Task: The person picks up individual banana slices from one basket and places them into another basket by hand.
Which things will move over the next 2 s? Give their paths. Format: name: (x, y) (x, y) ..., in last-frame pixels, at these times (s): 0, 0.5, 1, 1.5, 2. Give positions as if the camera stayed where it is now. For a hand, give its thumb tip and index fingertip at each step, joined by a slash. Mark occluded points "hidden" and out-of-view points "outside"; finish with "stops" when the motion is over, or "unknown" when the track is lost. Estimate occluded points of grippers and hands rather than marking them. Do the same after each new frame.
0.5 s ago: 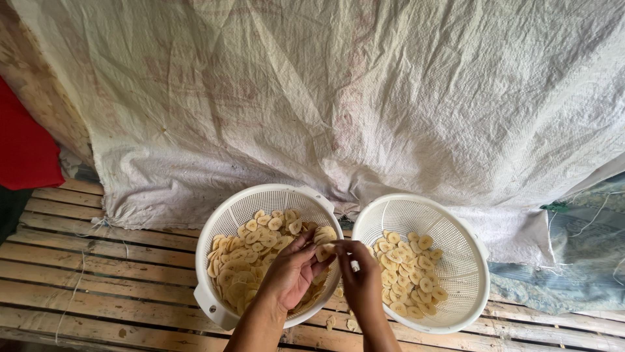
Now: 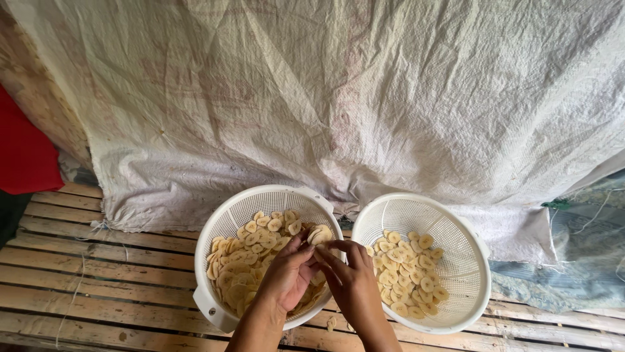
right hand: (325, 269)/(320, 249) (377, 246)/(380, 229) (327, 268)/(330, 257) (330, 264)/(328, 244) (326, 265)/(327, 245)

